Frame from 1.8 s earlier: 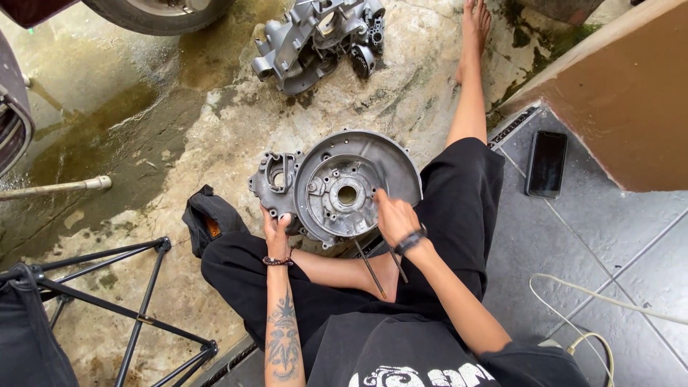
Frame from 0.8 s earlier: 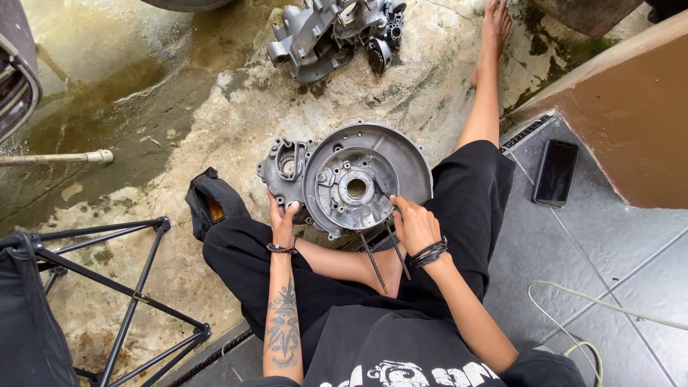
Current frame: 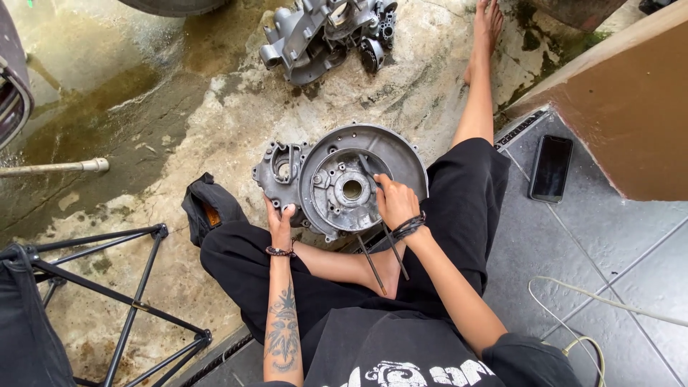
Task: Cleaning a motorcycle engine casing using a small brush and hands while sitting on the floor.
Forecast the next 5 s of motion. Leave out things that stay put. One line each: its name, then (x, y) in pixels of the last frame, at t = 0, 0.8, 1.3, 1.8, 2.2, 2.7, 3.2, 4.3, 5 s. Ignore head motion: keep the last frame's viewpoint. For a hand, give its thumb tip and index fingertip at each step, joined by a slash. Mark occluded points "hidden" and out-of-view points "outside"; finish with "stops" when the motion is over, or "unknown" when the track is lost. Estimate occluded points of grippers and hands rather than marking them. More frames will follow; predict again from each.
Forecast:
small black brush: (374, 176) (363, 224) (349, 219) (348, 225) (347, 221) (367, 229) (377, 214) (377, 209) (346, 192)
left hand: (293, 203)/(262, 190) (289, 204)/(261, 192) (290, 205)/(262, 193) (292, 202)/(262, 191) (292, 202)/(262, 191) (290, 202)/(261, 191) (289, 203)/(261, 192) (292, 205)/(261, 196) (348, 208)/(335, 180)
right hand: (381, 189)/(377, 180) (373, 239)/(369, 233) (357, 236)/(352, 229) (356, 241)/(353, 234) (356, 236)/(353, 228) (380, 247)/(373, 238) (382, 230)/(379, 221) (383, 223)/(380, 207) (360, 235)/(367, 207)

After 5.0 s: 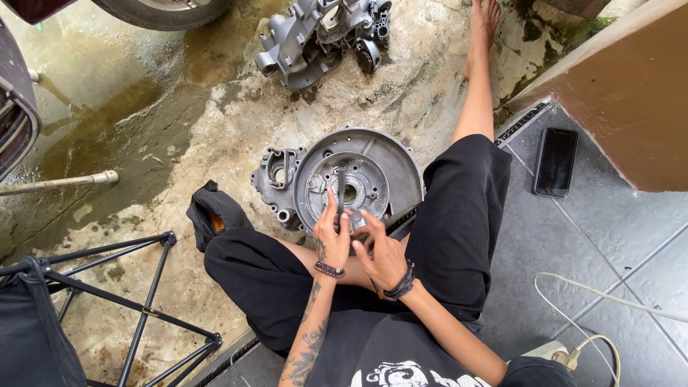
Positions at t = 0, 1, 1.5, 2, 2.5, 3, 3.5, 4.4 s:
small black brush: (341, 199) (353, 171) (368, 189) (368, 191) (330, 175) (336, 175) (342, 210) (332, 235)
left hand: (344, 215)/(329, 188) (353, 196)/(353, 175) (366, 212)/(367, 190) (366, 213)/(365, 191) (344, 176)/(347, 175) (356, 177)/(359, 181) (348, 206)/(357, 202) (346, 235)/(358, 226)
right hand: (356, 242)/(362, 214) (417, 186)/(422, 169) (418, 192)/(419, 169) stops

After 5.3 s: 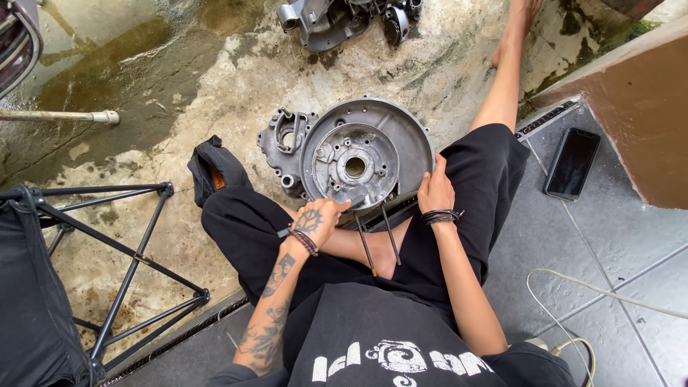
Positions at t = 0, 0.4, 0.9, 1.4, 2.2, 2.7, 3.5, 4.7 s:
small black brush: (323, 215) (345, 195) (343, 178) (344, 133) (379, 195) (384, 192) (381, 206) (354, 212)
left hand: (338, 214)/(348, 207) (364, 194)/(365, 203) (356, 186)/(358, 189) (371, 160)/(359, 169) (384, 201)/(382, 180) (390, 192)/(386, 175) (394, 189)/(389, 181) (354, 193)/(332, 168)
right hand: (430, 175)/(433, 153) (432, 174)/(436, 151) (431, 175)/(434, 152) (431, 175)/(434, 152) (432, 174)/(435, 152) (432, 174)/(436, 151) (422, 176)/(434, 153) (401, 196)/(412, 173)

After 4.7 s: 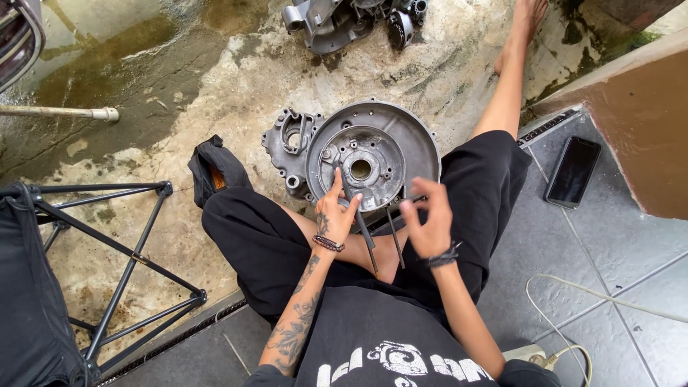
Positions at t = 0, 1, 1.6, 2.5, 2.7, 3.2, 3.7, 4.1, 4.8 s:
small black brush: (357, 215) (365, 210) (454, 135) (403, 196) (388, 185) (385, 190) (385, 195) (382, 168) (393, 187)
left hand: (358, 196)/(336, 170) (294, 171)/(279, 166) (297, 175)/(279, 159) (284, 170)/(279, 164) (286, 175)/(279, 168) (295, 177)/(280, 165) stops
right hand: (405, 201)/(417, 178) (368, 224)/(372, 205) (440, 156)/(442, 135) (410, 210)/(405, 188) (397, 202)/(386, 183) (393, 207)/(384, 190) (395, 216)/(386, 197) (388, 186)/(380, 170) (402, 205)/(393, 187)

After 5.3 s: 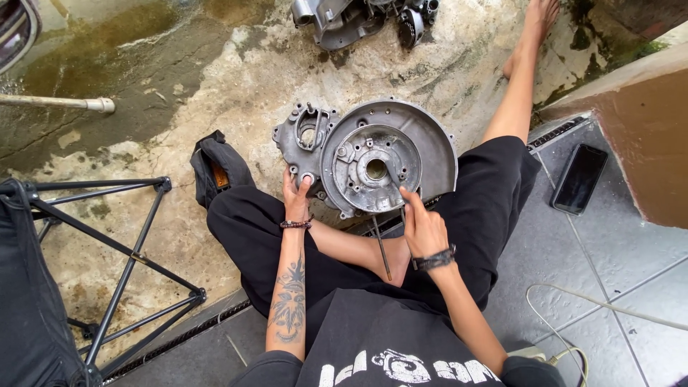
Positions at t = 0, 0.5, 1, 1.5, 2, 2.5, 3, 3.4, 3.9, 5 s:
small black brush: (401, 188) (400, 187) (400, 189) (405, 179) (399, 164) (364, 191) (376, 197) (373, 189) (385, 188) (410, 184)
right hand: (410, 207)/(399, 187) (407, 206)/(398, 186) (409, 207)/(399, 188) (412, 197)/(403, 179) (405, 181)/(396, 165) (372, 207)/(363, 190) (392, 219)/(378, 201) (382, 207)/(373, 190) (401, 202)/(387, 193) (429, 196)/(417, 192)

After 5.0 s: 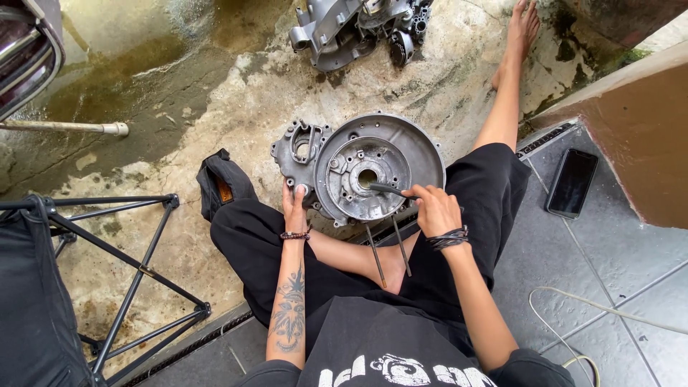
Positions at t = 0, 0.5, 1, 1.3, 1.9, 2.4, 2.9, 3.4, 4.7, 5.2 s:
small black brush: (400, 191) (397, 193) (402, 183) (393, 175) (389, 170) (397, 167) (402, 164) (398, 154) (389, 157) (364, 177)
right hand: (419, 202)/(407, 198) (413, 201)/(402, 199) (415, 196)/(403, 188) (406, 186)/(395, 181) (402, 180)/(392, 175) (409, 179)/(401, 174) (412, 175)/(405, 171) (408, 161)/(400, 160) (389, 163)/(392, 158) (364, 191)/(364, 179)

